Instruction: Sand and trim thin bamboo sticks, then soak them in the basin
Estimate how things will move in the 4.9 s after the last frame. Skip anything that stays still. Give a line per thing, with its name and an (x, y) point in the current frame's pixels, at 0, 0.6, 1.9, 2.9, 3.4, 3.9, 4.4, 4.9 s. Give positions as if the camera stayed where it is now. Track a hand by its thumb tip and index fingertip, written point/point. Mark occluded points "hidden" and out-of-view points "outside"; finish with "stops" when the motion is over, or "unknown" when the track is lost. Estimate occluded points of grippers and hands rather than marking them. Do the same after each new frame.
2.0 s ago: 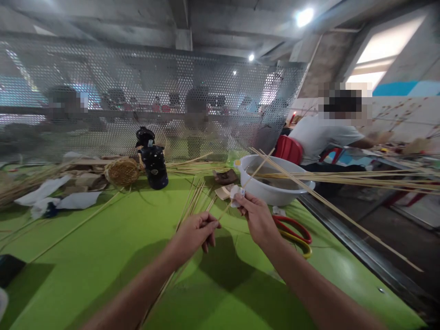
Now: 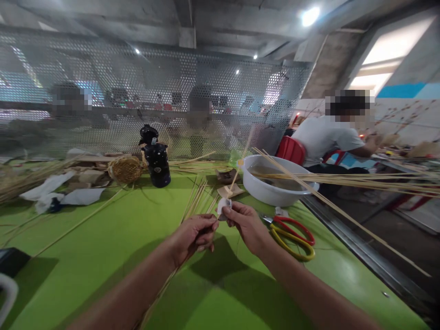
white sandpaper piece: (224, 207) (224, 206) (230, 201) (233, 198) (235, 195) (237, 196) (226, 203) (236, 197)
left hand: (218, 220)/(215, 231) (224, 218)/(221, 227) (222, 218)/(224, 230) (222, 221)/(222, 233) (222, 221)/(223, 229) (222, 223)/(224, 229) (221, 217)/(220, 227) (223, 222)/(221, 231)
right hand: (224, 207)/(223, 213) (223, 208)/(222, 215) (229, 201)/(229, 207) (233, 198)/(231, 204) (234, 198)/(232, 202) (235, 197)/(235, 202) (226, 204)/(225, 212) (232, 200)/(231, 205)

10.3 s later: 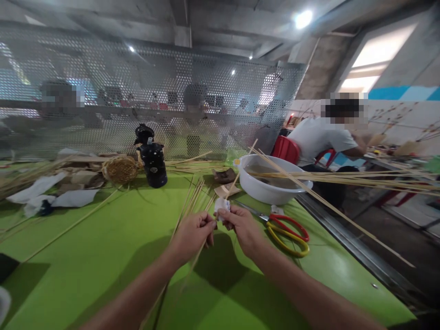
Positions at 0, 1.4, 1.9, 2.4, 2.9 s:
white sandpaper piece: (222, 208) (227, 201) (225, 203) (234, 195) (233, 196)
single thin bamboo stick: (214, 222) (217, 218) (218, 218) (222, 215) (222, 215)
right hand: (221, 208)/(222, 216) (227, 202)/(222, 209) (225, 203)/(222, 213) (230, 199)/(225, 204) (230, 200)/(227, 207)

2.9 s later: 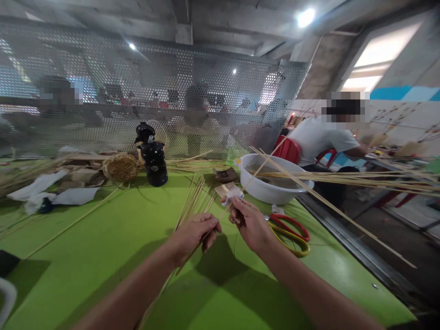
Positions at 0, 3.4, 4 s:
white sandpaper piece: (234, 195) (284, 212) (303, 214)
bundle of long bamboo sticks: (186, 219) (154, 234) (157, 227)
left hand: (220, 219)/(220, 232) (166, 218)/(165, 227) (168, 213)/(170, 217)
right hand: (232, 199)/(228, 206) (284, 213)/(285, 223) (307, 217)/(302, 209)

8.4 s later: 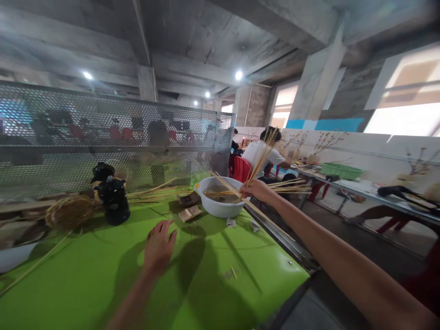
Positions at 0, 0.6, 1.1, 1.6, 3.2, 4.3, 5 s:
bundle of long bamboo sticks: (253, 176) (249, 174) (241, 183) (256, 184) (249, 184) (267, 227) (267, 227)
left hand: (173, 230)/(173, 221) (175, 232)/(176, 225) (174, 235)/(177, 228) (177, 238)/(179, 232) stops
right hand: (239, 187)/(240, 191) (238, 177)/(236, 182) (234, 191)/(234, 195) (237, 194)/(239, 197) (233, 199)/(233, 201) unknown

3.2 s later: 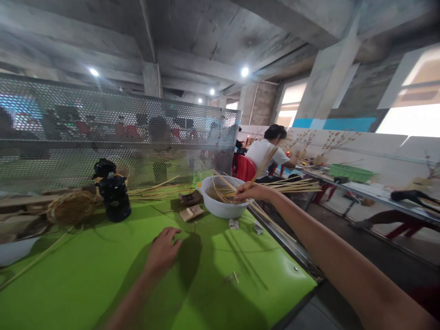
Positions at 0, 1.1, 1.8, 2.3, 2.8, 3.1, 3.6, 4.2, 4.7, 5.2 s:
bundle of long bamboo sticks: (253, 183) (271, 230) stops
small bunch of short bamboo sticks: hidden hidden hidden (184, 258) (151, 261) (147, 265) (152, 261) (154, 258) (155, 256) (155, 254)
left hand: (179, 239)/(181, 233) (179, 238)/(181, 233) (178, 237)/(180, 230) (152, 229)/(160, 233) (152, 237)/(147, 243) (153, 237)/(151, 243) (158, 242)/(154, 241) (159, 244)/(154, 239) stops

